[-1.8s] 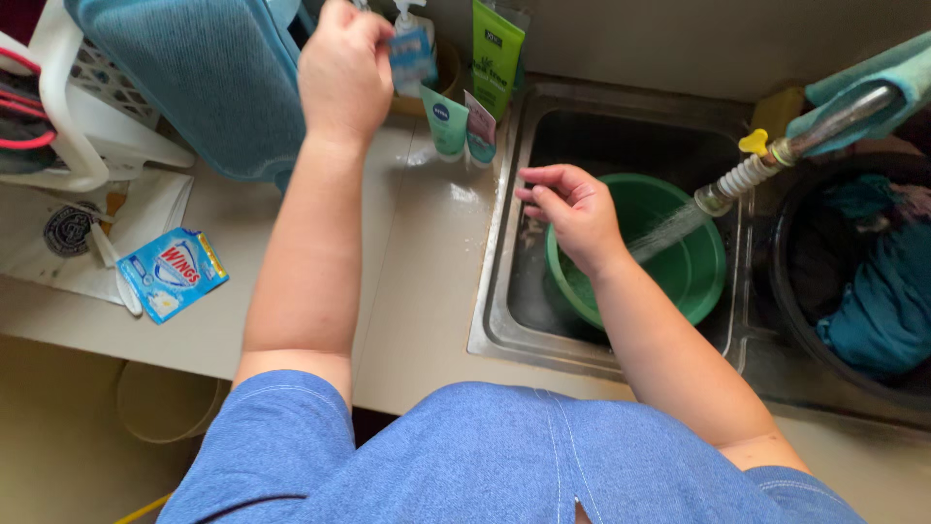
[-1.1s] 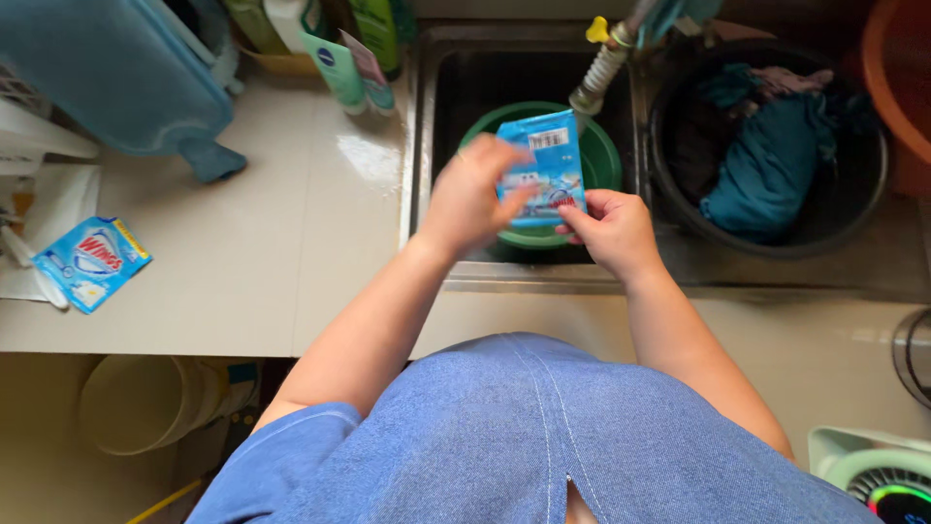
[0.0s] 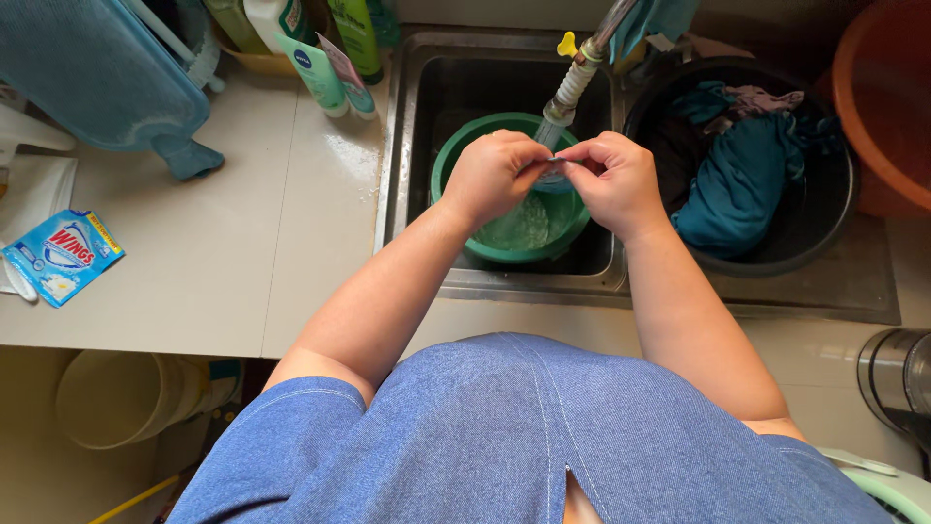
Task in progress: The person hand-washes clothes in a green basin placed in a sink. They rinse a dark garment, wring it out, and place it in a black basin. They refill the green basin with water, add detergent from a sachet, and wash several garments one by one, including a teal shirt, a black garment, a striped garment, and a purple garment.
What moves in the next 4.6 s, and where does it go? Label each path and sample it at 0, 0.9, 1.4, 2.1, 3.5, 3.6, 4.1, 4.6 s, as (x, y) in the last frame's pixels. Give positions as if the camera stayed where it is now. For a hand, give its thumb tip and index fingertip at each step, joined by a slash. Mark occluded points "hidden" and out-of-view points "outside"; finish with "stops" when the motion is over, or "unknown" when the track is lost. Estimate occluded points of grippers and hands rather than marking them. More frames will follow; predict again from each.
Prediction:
blue Wings detergent sachet: (553, 175) (548, 170) (539, 183) (523, 170) (535, 186) (537, 179) stops
left hand: (546, 167)/(547, 159) (516, 171)/(526, 161) (537, 174)/(535, 162) (512, 174)/(518, 173) (540, 181)/(531, 176) (532, 179)/(530, 172) (512, 176)/(518, 166) (521, 175)/(520, 168)
right hand: (563, 169)/(561, 161) (564, 146)/(571, 143) (538, 159)/(544, 158) (540, 152)/(546, 150) (545, 174)/(536, 164) (554, 173)/(539, 164) (551, 162)/(553, 160) (544, 163)/(546, 160)

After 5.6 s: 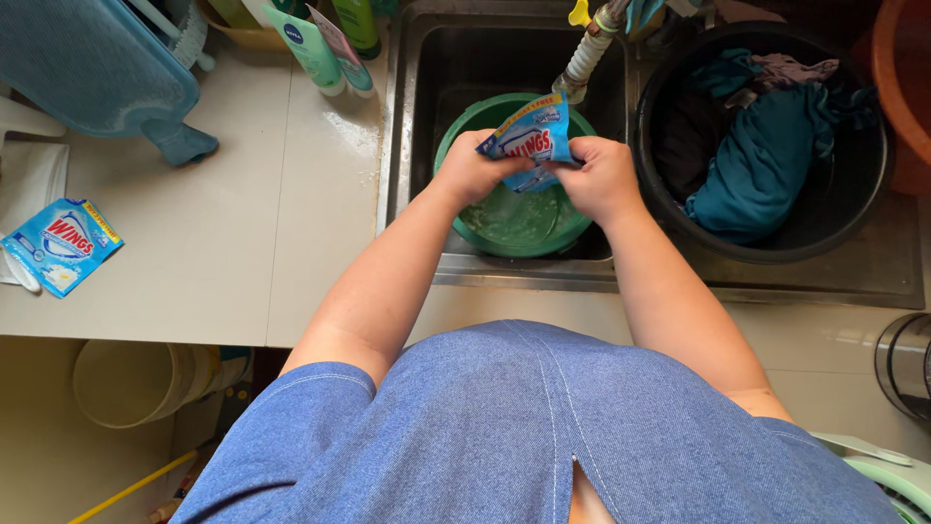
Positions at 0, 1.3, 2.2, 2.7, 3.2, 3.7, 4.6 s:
blue Wings detergent sachet: (531, 143) (531, 128) (538, 138) (514, 156) (502, 202) (496, 193) (547, 176)
left hand: (529, 167)/(528, 150) (521, 166)/(519, 150) (514, 176)/(530, 163) (485, 171)/(487, 163) (469, 187)/(472, 184) (468, 194)/(468, 190) (538, 158)/(537, 150)
right hand: (546, 167)/(545, 155) (539, 164)/(539, 160) (534, 179)/(527, 161) (537, 176)/(543, 172) (528, 203)/(528, 173) (533, 194)/(507, 195) (559, 182)/(589, 147)

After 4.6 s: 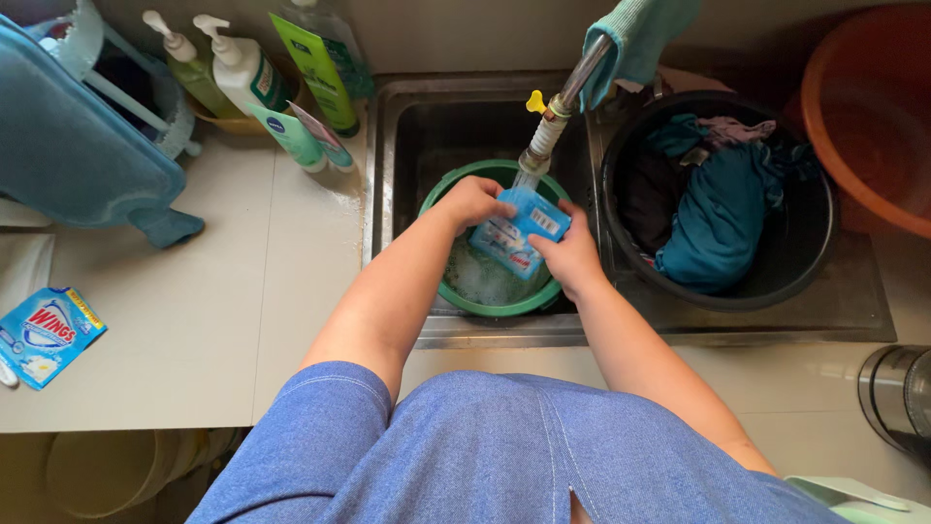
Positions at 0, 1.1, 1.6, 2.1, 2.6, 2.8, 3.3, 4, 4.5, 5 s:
right hand: (532, 236)/(557, 203) (532, 208)/(528, 197) (522, 211)/(527, 202) (523, 203)/(525, 199) (519, 200)/(523, 192) (524, 191)/(520, 189) (519, 215)/(524, 207) (519, 210)/(523, 206) (526, 212)/(538, 213) (523, 214)/(541, 219)

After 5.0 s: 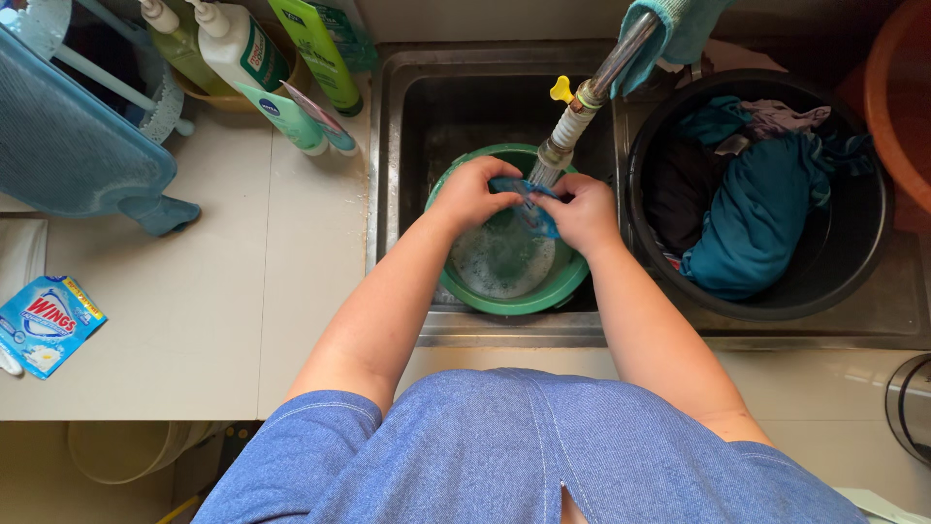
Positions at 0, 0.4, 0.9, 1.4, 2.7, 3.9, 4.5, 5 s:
left hand: (517, 204)/(516, 176) (514, 199)/(510, 168) (534, 173)/(538, 157) (529, 174)/(518, 169) (488, 215)/(486, 191) (491, 208)/(486, 184) (494, 203)/(492, 178) (520, 174)/(521, 167)
right hand: (533, 199)/(553, 204) (532, 198)/(551, 207) (534, 201)/(553, 210) (533, 199)/(554, 209) (529, 197)/(548, 208) (537, 190)/(540, 190) (533, 194)/(544, 202) (541, 190)/(549, 198)

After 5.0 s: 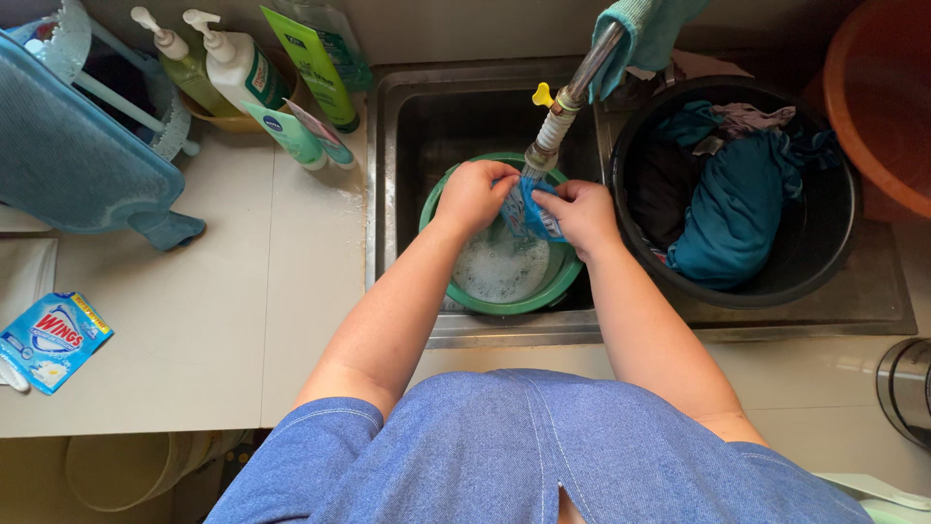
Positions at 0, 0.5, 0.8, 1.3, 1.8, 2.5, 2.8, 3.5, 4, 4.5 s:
blue Wings detergent sachet: (534, 211) (533, 209) (532, 214) (529, 219) (531, 217) (517, 218) (509, 226) (497, 215) (516, 214) (501, 231)
left hand: (514, 181)/(515, 174) (514, 181)/(514, 176) (512, 182)/(512, 178) (511, 183)/(510, 182) (512, 182)/(511, 181) (498, 199)/(499, 192) (463, 219)/(462, 199) (460, 230)/(445, 200) (474, 267)/(449, 197) (476, 270)/(491, 229)
right hand: (535, 196)/(543, 204) (533, 194)/(542, 205) (533, 196)/(540, 206) (535, 195)/(538, 203) (536, 193)/(540, 201) (537, 223)/(538, 218) (541, 224)/(533, 215) (536, 212)/(530, 199) (541, 205)/(533, 207) (540, 222)/(528, 220)

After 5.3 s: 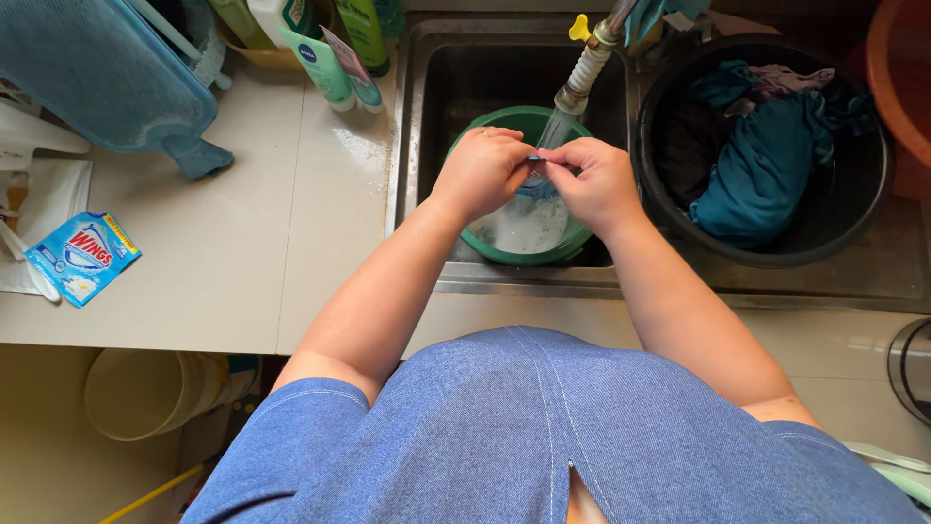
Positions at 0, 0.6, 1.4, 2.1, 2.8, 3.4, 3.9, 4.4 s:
blue Wings detergent sachet: (535, 178) (535, 176) (536, 159) (541, 175) (533, 147) (520, 147) (360, 152) (307, 125)
left hand: (533, 168)/(534, 158) (508, 182)/(518, 175) (524, 169)/(528, 144) (511, 166)/(514, 158) (525, 185)/(524, 164) (494, 176)/(486, 173) (341, 187)/(341, 185) (298, 149)/(301, 148)
right hand: (546, 166)/(544, 156) (559, 164)/(560, 162) (561, 156)/(562, 152) (552, 179)/(550, 159) (548, 183)/(545, 168) (531, 187)/(535, 170) (497, 161)/(494, 155) (435, 151)/(434, 147)

